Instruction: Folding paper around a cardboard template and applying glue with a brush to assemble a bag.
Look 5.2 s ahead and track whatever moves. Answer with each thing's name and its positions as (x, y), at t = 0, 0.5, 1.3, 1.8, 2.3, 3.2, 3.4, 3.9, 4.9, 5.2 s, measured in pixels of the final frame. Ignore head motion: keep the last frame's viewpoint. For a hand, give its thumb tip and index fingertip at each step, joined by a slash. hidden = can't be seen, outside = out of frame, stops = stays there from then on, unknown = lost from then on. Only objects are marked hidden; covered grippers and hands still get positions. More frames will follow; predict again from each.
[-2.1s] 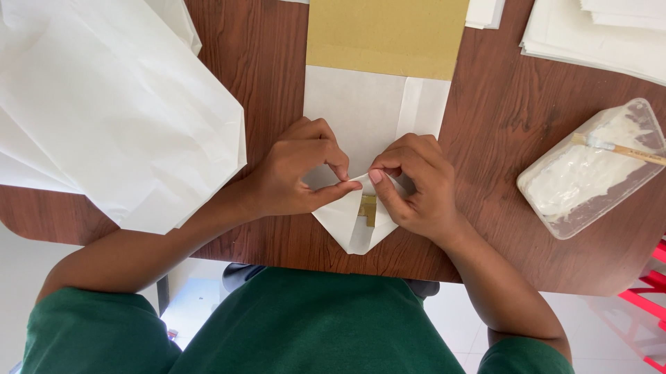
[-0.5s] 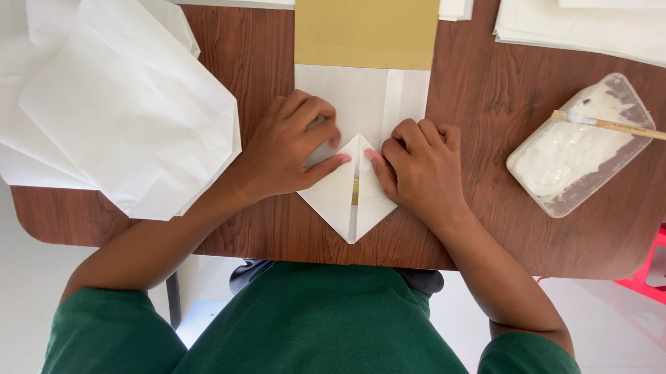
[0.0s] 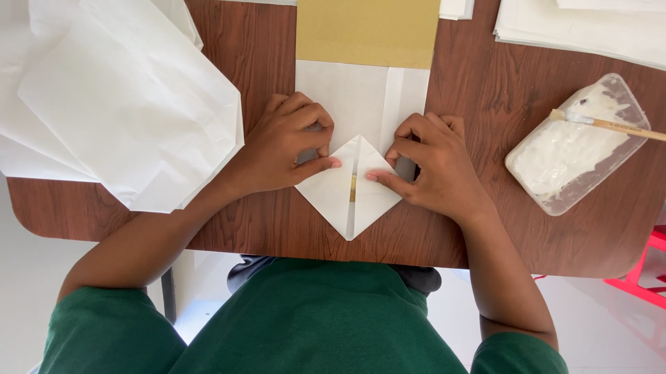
left hand: (336, 157)/(318, 159) (329, 159)/(320, 165) (326, 156)/(323, 162) (337, 163)/(323, 168) (343, 175)/(327, 165) (326, 159)/(339, 165) (341, 171)/(337, 166) (345, 181)/(335, 165) (338, 220)/(333, 167) (336, 166)/(330, 161)
right hand: (370, 169)/(396, 168) (369, 166)/(384, 161) (373, 162)/(370, 161) (366, 167)/(370, 171) (357, 176)/(361, 157) (367, 171)/(352, 182) (357, 183)/(349, 190) (378, 160)/(370, 161) (353, 191)/(359, 174) (369, 160)/(371, 160)

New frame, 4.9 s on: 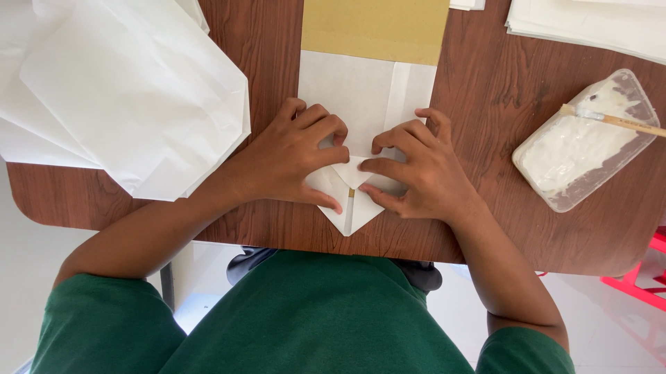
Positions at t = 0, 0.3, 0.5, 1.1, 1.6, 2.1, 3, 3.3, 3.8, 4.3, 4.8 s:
white paper bag on cardboard template: (360, 135) (359, 135) (361, 134) (363, 135) (363, 145) (363, 153) (375, 145) (377, 142) (372, 134) (378, 138) (374, 152)
wooden glue brush: (638, 127) (638, 127) (638, 127) (638, 127) (638, 127) (638, 127) outside outside outside outside (599, 230)
left hand: (342, 212)/(338, 158) (341, 157)/(335, 152) (338, 146)/(337, 142) (345, 141)/(370, 121) (345, 150)/(373, 128) (340, 154)/(367, 121) (350, 153)/(381, 130) (361, 159)/(380, 125) (361, 154)/(373, 120) (363, 151)/(378, 122) (357, 180)/(376, 132)
right hand: (358, 183)/(365, 166) (375, 151)/(377, 151) (378, 149)/(380, 144) (380, 139)/(379, 141) (408, 151)/(390, 139) outside/(658, 231) outside outside outside outside unknown

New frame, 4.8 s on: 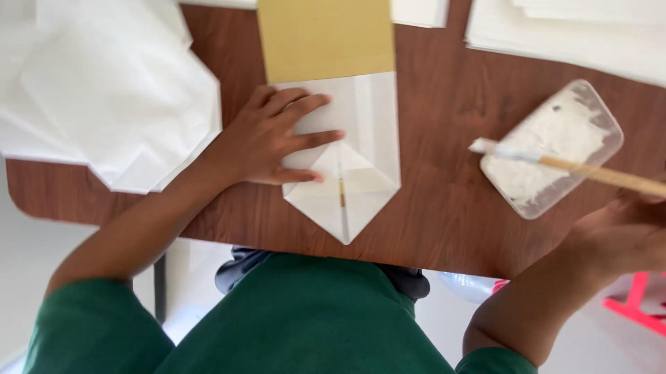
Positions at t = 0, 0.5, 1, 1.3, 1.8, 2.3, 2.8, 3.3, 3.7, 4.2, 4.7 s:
wooden glue brush: (562, 232) (433, 230) (441, 217) (433, 210) (433, 202) (435, 206) (446, 226) (454, 222) (471, 227) (463, 208) (470, 214)
left hand: (323, 178)/(341, 133) (311, 207)/(342, 135) (312, 208)/(339, 134) (310, 210)/(339, 134) (307, 210)/(340, 130) (307, 209)/(339, 128) (310, 207)/(343, 135) stops

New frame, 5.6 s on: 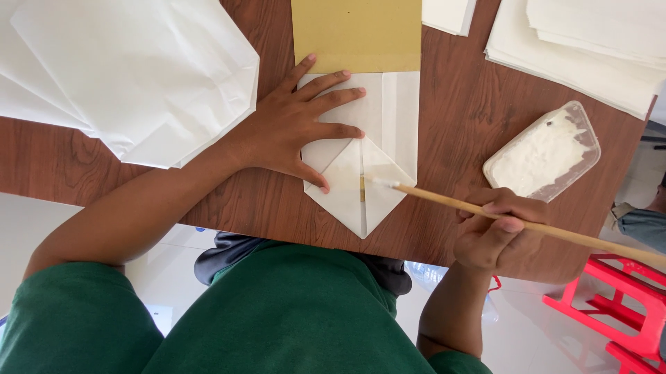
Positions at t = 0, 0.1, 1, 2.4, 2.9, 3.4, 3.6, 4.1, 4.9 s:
white paper bag on cardboard template: (360, 145) (360, 145) (361, 145) (357, 147) (353, 149) (366, 151) (368, 153) (359, 148) (383, 149)
wooden glue brush: (499, 217) (500, 211) (434, 230) (472, 203) (524, 218) (579, 209) (569, 199) (555, 182) (555, 182)
left hand: (331, 195)/(361, 137) (331, 195)/(360, 137) (330, 197)/(361, 137) (327, 198)/(361, 114) (324, 196)/(357, 121) (344, 173)/(334, 161) (346, 176)/(339, 161) (342, 171)/(329, 167) (361, 174)/(351, 172)
right hand: (512, 219)/(492, 207) (506, 213)/(487, 201) (445, 251)/(429, 237) (495, 212)/(477, 202) (565, 242)/(540, 229) (631, 226)/(606, 238) (618, 213)/(589, 222) (567, 202)/(550, 228) (572, 220)/(555, 247)

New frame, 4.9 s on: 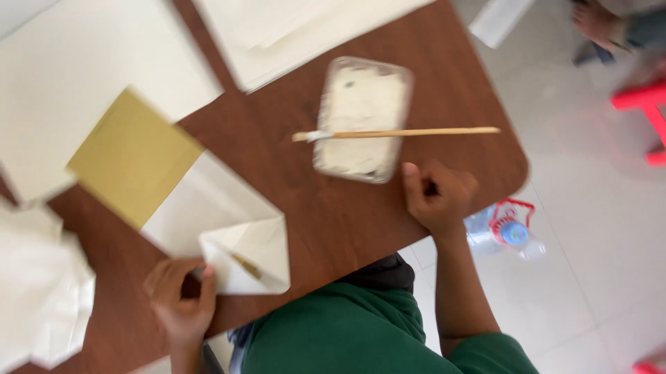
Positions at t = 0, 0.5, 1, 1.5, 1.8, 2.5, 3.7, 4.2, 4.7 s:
white paper bag on cardboard template: (221, 229) (188, 251) (185, 247) (179, 246) (178, 247) (188, 246) stops
left hand: (209, 265)/(205, 267) (182, 277)/(182, 276) (178, 278)/(178, 277) (173, 279)/(178, 283) (173, 283)/(178, 287) (187, 270)/(172, 275) (185, 279)/(181, 282) stops
right hand: (408, 164)/(423, 194) (237, 246)/(228, 234) (210, 249)/(211, 243) (208, 242)/(203, 254) (214, 241)/(203, 257) (213, 254)/(210, 242) (220, 240)/(225, 265) (227, 259)/(215, 258) (215, 273)/(219, 271)

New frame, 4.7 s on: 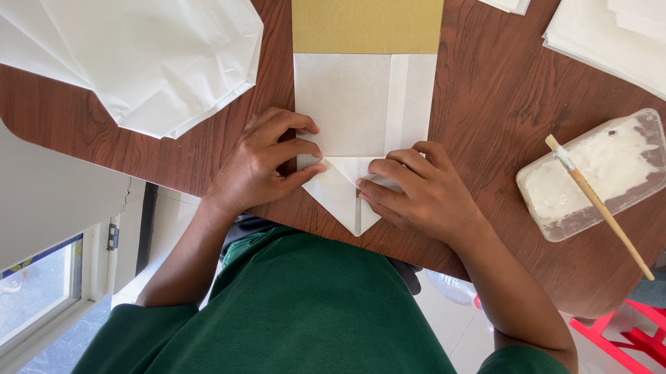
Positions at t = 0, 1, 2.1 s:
left hand: (321, 160)/(316, 156) (322, 152)/(321, 156) (346, 165)/(336, 165)
right hand: (364, 185)/(367, 186) (392, 157)/(386, 155) (374, 167)/(385, 157)

